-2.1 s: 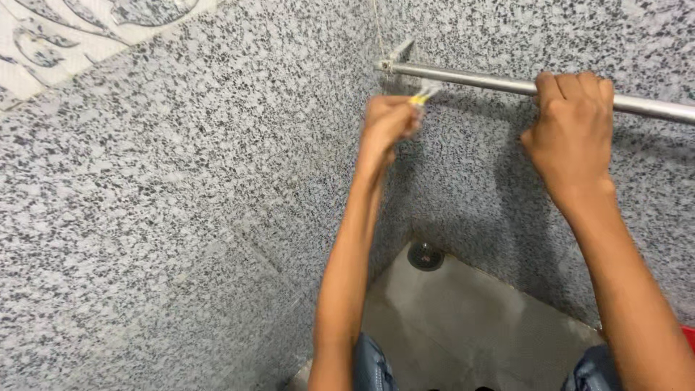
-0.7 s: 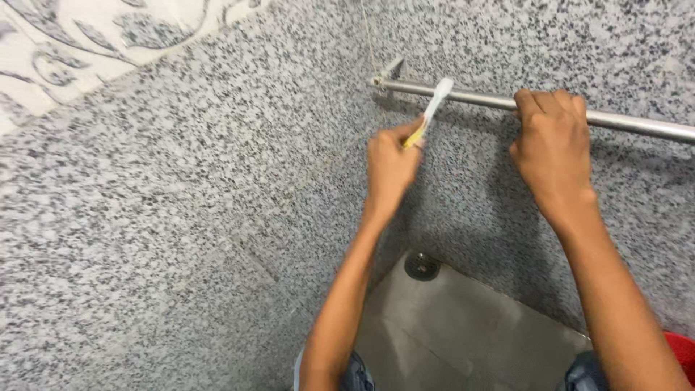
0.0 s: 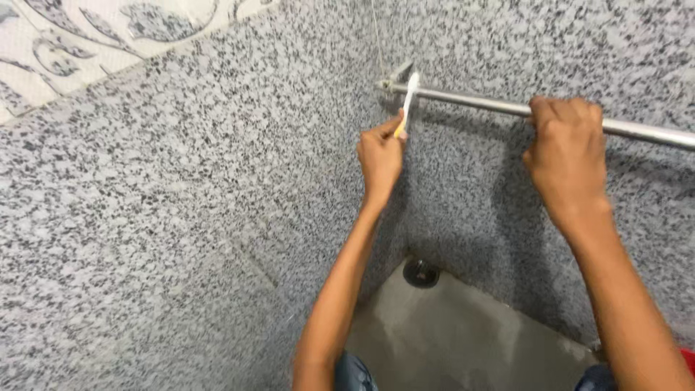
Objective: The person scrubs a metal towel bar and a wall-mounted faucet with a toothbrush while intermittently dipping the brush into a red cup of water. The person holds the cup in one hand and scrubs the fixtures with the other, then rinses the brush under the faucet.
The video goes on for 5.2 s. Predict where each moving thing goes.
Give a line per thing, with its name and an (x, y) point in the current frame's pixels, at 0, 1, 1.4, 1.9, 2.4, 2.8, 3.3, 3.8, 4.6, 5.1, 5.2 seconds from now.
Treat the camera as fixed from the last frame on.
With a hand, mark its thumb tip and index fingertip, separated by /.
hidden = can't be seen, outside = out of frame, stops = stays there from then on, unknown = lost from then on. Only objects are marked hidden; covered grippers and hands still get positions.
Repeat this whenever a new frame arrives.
white and yellow toothbrush: (405, 113) (405, 116) (400, 117) (390, 113) (396, 111) (411, 118) (436, 117) (437, 123) (431, 115) (436, 119) (447, 127)
left hand: (415, 135)/(422, 120) (404, 141)/(411, 120) (389, 133)/(395, 113) (385, 135)/(395, 116) (389, 133)/(397, 110) (399, 135)/(408, 112) (429, 140)/(437, 118) (417, 140)/(427, 116) (429, 140)/(440, 117) (428, 149)/(438, 121) (432, 149)/(441, 125)
right hand: (549, 134)/(539, 113) (551, 134)/(540, 115) (550, 135)/(539, 116) (551, 131)/(540, 112) (548, 134)/(538, 115) (548, 133)/(537, 116) (546, 132)/(537, 118) (539, 129)/(537, 115) (535, 120)/(537, 113) (540, 127)/(537, 116) (538, 126)/(536, 116)

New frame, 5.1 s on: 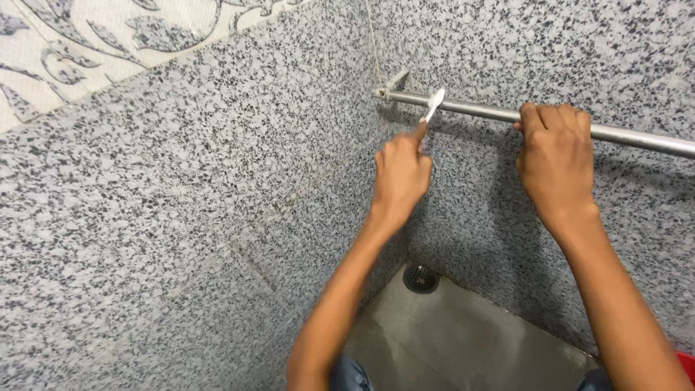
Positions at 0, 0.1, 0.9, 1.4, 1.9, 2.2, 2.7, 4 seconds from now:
white and yellow toothbrush: (426, 119) (437, 127) (442, 125) (436, 126) (397, 107) (454, 120) (406, 120) (460, 130)
left hand: (418, 149)/(428, 122) (422, 149)/(431, 126) (423, 148)/(434, 123) (413, 141)/(423, 121) (395, 129)/(399, 108) (424, 138)/(434, 116) (409, 147)/(413, 126) (425, 145)/(432, 125)

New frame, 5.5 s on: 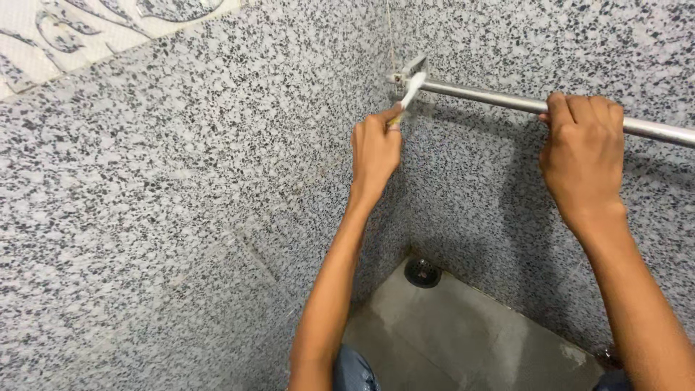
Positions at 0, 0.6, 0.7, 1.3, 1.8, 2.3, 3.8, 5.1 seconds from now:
white and yellow toothbrush: (403, 106) (415, 103) (408, 103) (434, 108) (454, 112) (460, 105) (483, 137) (398, 118)
left hand: (394, 127)/(403, 102) (394, 122)/(406, 105) (397, 123)/(409, 107) (419, 132)/(430, 106) (443, 126)/(452, 106) (437, 128)/(449, 108) (451, 154)/(464, 133) (392, 139)/(401, 114)

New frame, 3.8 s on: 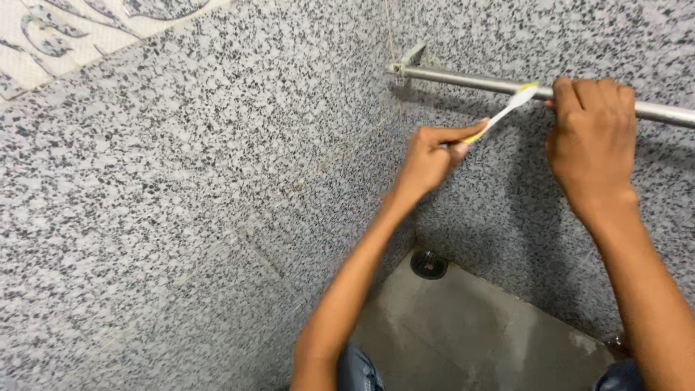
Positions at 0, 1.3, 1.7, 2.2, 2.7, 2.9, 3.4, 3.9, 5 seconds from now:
white and yellow toothbrush: (486, 127) (399, 110) (466, 113) (461, 108) (436, 103) (469, 114) (465, 132) (445, 107) (444, 112)
left hand: (454, 146)/(467, 123) (394, 131)/(403, 105) (438, 131)/(451, 111) (445, 132)/(452, 105) (428, 133)/(434, 99) (447, 141)/(455, 113) (436, 141)/(447, 121) (422, 131)/(432, 105) (418, 129)/(433, 107)

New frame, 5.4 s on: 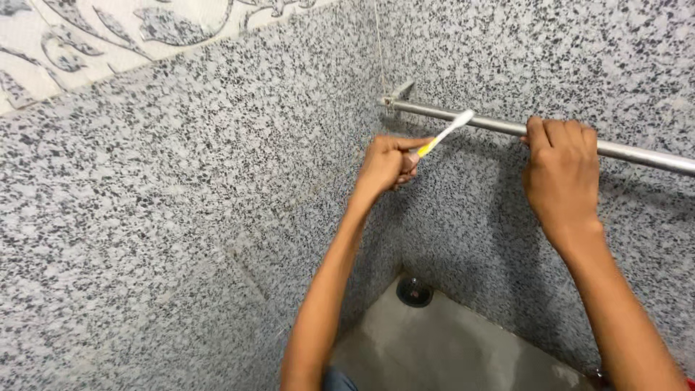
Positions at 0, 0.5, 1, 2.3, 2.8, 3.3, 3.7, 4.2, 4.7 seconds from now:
white and yellow toothbrush: (433, 142) (495, 148) (470, 161) (404, 157) (562, 296) (610, 362) outside (455, 224) (368, 132)
left hand: (405, 146)/(421, 132) (462, 169)/(475, 148) (443, 179)/(452, 158) (397, 164)/(398, 156) (536, 298)/(551, 284) (602, 361)/(598, 356) outside/(631, 379) (437, 242)/(434, 222) (365, 140)/(373, 147)
right hand: (534, 137)/(534, 130) (535, 141)/(536, 127) (531, 139)/(531, 132) (524, 133)/(528, 131) (527, 147)/(529, 136) (525, 127)/(533, 118) (521, 123)/(531, 113) (521, 142)/(515, 122) (526, 152)/(518, 127)

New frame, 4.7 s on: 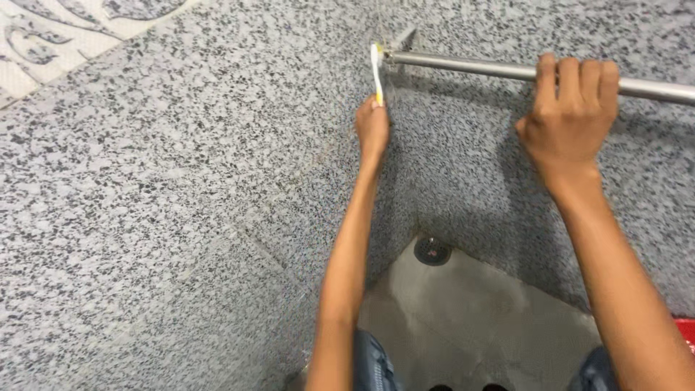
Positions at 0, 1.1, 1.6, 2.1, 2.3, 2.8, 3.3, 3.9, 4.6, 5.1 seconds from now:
white and yellow toothbrush: (379, 91) (378, 93) (377, 99) (393, 98) (403, 94) (408, 88) (409, 76) (409, 84) (422, 87) (427, 29)
left hand: (376, 101)/(386, 108) (376, 106)/(379, 115) (370, 103)/(374, 118) (391, 106)/(399, 118) (406, 103)/(410, 108) (413, 96)/(408, 97) (413, 81)/(408, 83) (418, 94)/(421, 102) (433, 91)/(443, 94) (449, 42)/(454, 32)
right hand: (562, 100)/(553, 70) (576, 102)/(562, 71) (584, 97)/(568, 71) (577, 100)/(563, 73) (575, 101)/(559, 76) (575, 105)/(561, 77) (547, 106)/(545, 70) (555, 104)/(552, 73) (547, 84)/(541, 72) (432, 52)/(434, 29)

